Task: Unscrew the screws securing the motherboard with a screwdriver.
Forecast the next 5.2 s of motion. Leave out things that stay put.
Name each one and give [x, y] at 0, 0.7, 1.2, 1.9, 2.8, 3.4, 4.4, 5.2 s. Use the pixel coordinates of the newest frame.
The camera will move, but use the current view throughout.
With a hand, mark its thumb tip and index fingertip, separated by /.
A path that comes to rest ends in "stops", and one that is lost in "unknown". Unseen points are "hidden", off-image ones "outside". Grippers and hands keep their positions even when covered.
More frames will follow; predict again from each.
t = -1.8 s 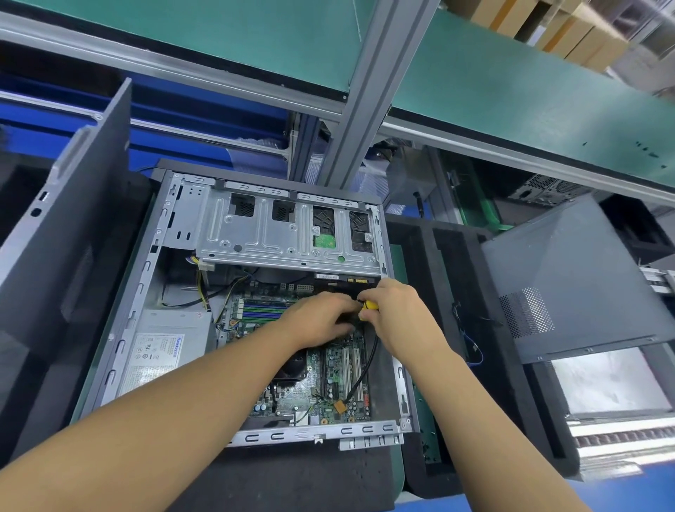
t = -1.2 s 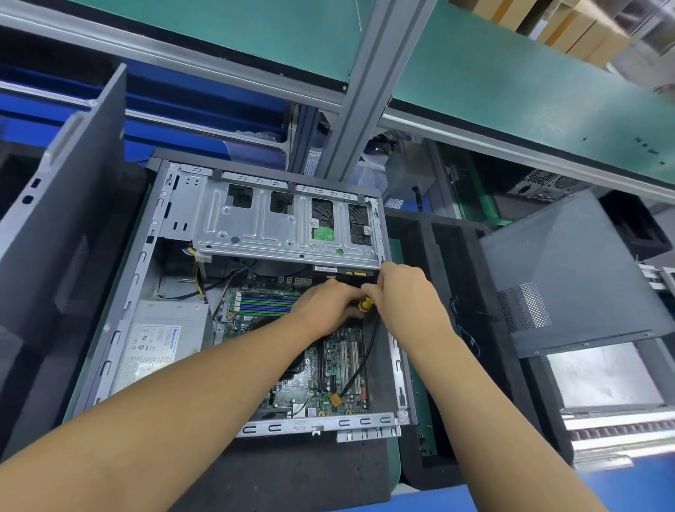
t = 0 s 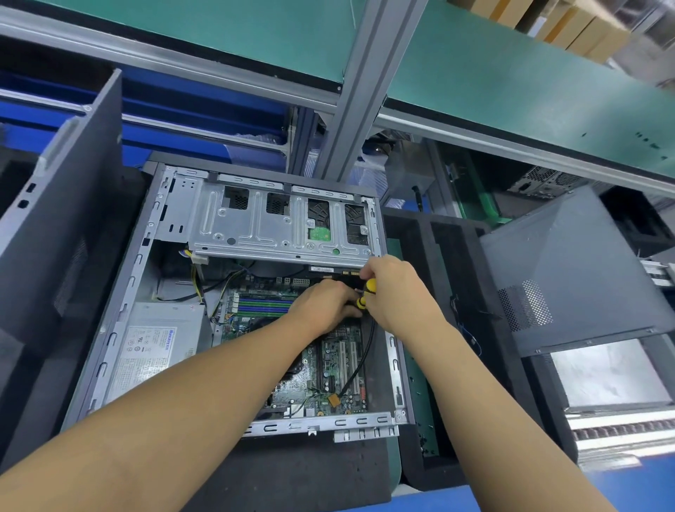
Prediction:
left hand: [361, 311]/[356, 311] [359, 310]/[353, 311] [363, 309]/[359, 301] [319, 300]/[328, 299] stops
right hand: [367, 290]/[363, 274] [357, 279]/[369, 275] [351, 278]/[364, 271] [359, 272]/[361, 270] [360, 283]/[358, 258] [353, 279]/[357, 282] [360, 286]/[356, 264] [366, 285]/[355, 271]

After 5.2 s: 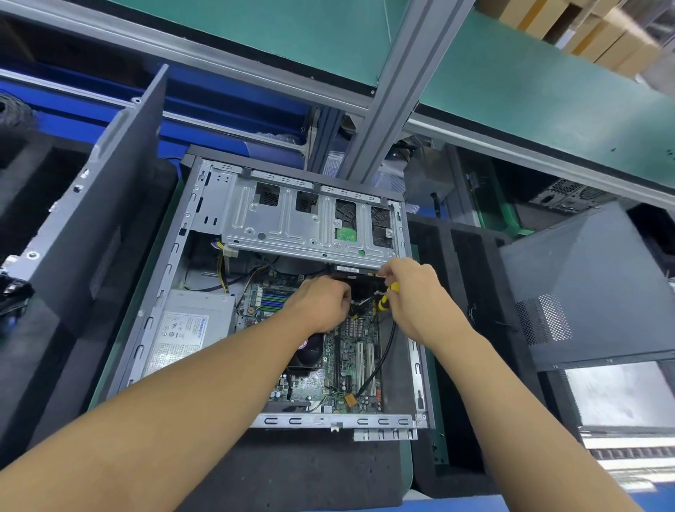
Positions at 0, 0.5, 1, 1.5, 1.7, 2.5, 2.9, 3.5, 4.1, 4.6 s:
yellow and black screwdriver: [384, 302] [382, 304] [385, 302] [381, 305] [384, 303] [379, 302] [377, 304] [378, 297] [387, 293] [399, 301]
left hand: [345, 298]/[349, 302] [345, 300]/[349, 305] [343, 300]/[349, 306] [344, 300]/[349, 307] [343, 300]/[349, 306] [344, 300]/[350, 305] [344, 301]/[348, 309] [345, 302]/[348, 309] [347, 315]/[358, 305] [370, 316]/[364, 311]
right hand: [391, 288]/[381, 273] [392, 296]/[381, 286] [391, 289]/[395, 277] [378, 289]/[378, 278] [391, 289]/[387, 276] [391, 290]/[374, 278] [374, 290]/[365, 271] [372, 292]/[368, 291] [394, 271]/[384, 271] [412, 283]/[401, 283]

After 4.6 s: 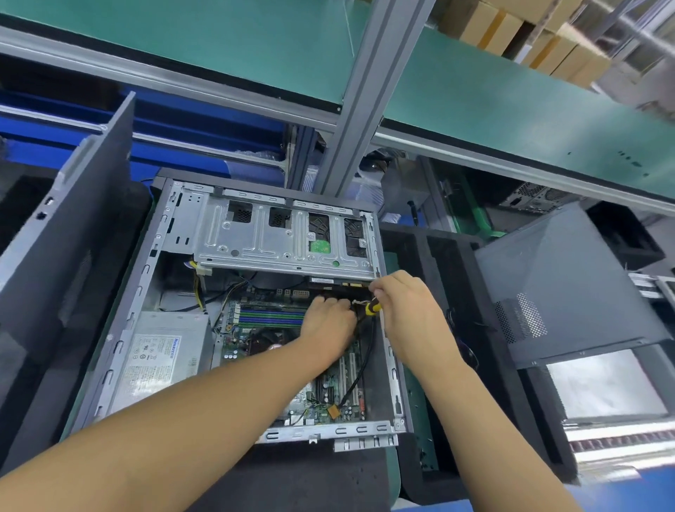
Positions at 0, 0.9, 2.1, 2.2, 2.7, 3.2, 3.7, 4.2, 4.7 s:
yellow and black screwdriver: [372, 308] [373, 307] [414, 274] [424, 279] [506, 340] [508, 407] [510, 362] [380, 274] [352, 288]
left hand: [349, 325]/[344, 320] [348, 329]/[343, 321] [344, 308]/[352, 306] [357, 311]/[367, 306] [463, 337]/[464, 342] [442, 402]/[450, 415] [460, 335]/[474, 348] [325, 287]/[338, 294] [239, 314]/[246, 307]
right hand: [384, 290]/[373, 290] [383, 285]/[375, 285] [465, 241]/[448, 260] [479, 255]/[456, 270] [548, 336]/[536, 353] [530, 404]/[532, 418] [538, 368]/[540, 373] [384, 287]/[399, 302] [349, 297]/[347, 279]

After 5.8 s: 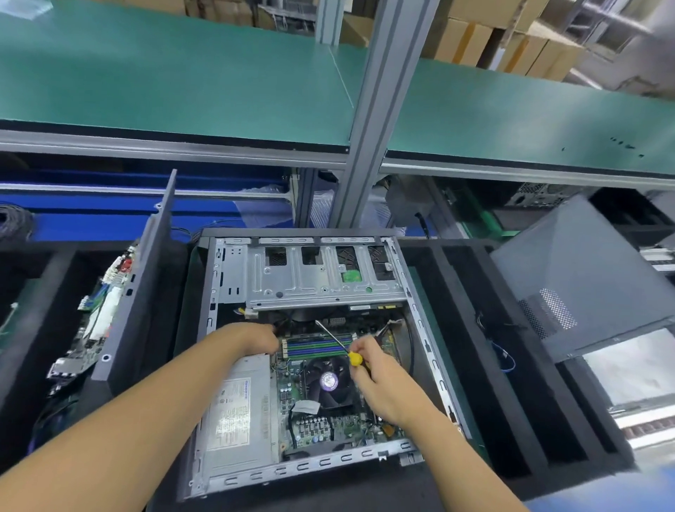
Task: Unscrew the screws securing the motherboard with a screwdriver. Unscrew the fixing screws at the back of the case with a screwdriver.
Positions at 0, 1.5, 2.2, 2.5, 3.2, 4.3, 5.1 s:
yellow and black screwdriver: [354, 358] [450, 393] hidden hidden hidden hidden outside
left hand: [268, 346]/[271, 327] [373, 355]/[389, 362] [276, 336]/[289, 333] outside/[18, 463] outside unknown
right hand: [353, 364]/[349, 356] [427, 388]/[430, 384] [333, 313]/[331, 330] [62, 431]/[55, 464] outside unknown

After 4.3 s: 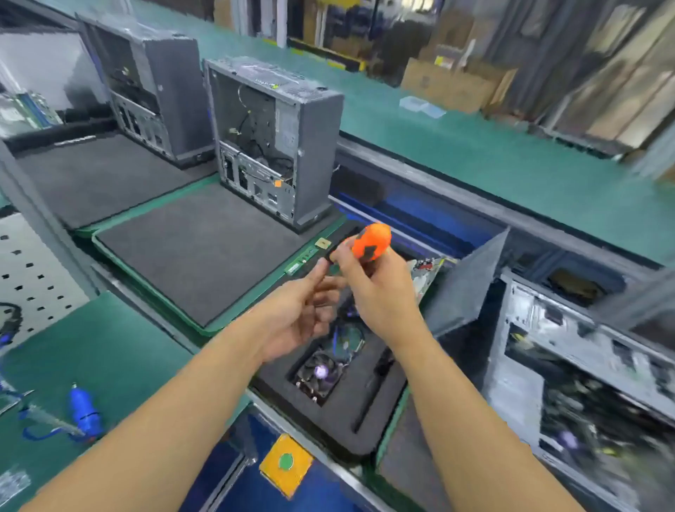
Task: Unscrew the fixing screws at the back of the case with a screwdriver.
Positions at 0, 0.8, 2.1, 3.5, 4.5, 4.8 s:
long orange and black screwdriver: [362, 251] outside outside outside stops
left hand: [333, 260]/[342, 288] outside [531, 378]/[522, 384] [511, 397]/[504, 380] [511, 396]/[506, 380] [523, 380]/[507, 381]
right hand: [339, 248]/[341, 261] outside [621, 295]/[629, 301] [605, 292]/[613, 299] [604, 289]/[608, 295] [603, 292]/[605, 295]

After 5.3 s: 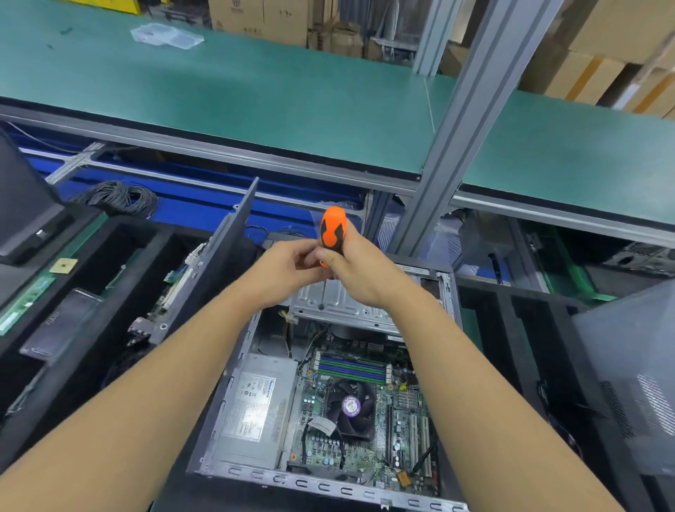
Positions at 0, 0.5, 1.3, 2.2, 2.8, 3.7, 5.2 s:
left hand: [334, 277]/[343, 262] [336, 272]/[337, 268] [339, 256]/[336, 240] [341, 258]/[336, 239] [346, 262]/[340, 239] [340, 259]/[348, 246] [345, 265]/[347, 250]
right hand: [317, 251]/[321, 242] [312, 220]/[336, 217] [324, 216]/[321, 194] [319, 216]/[321, 208] [311, 213]/[326, 197] [339, 221]/[333, 187] [326, 204]/[331, 201]

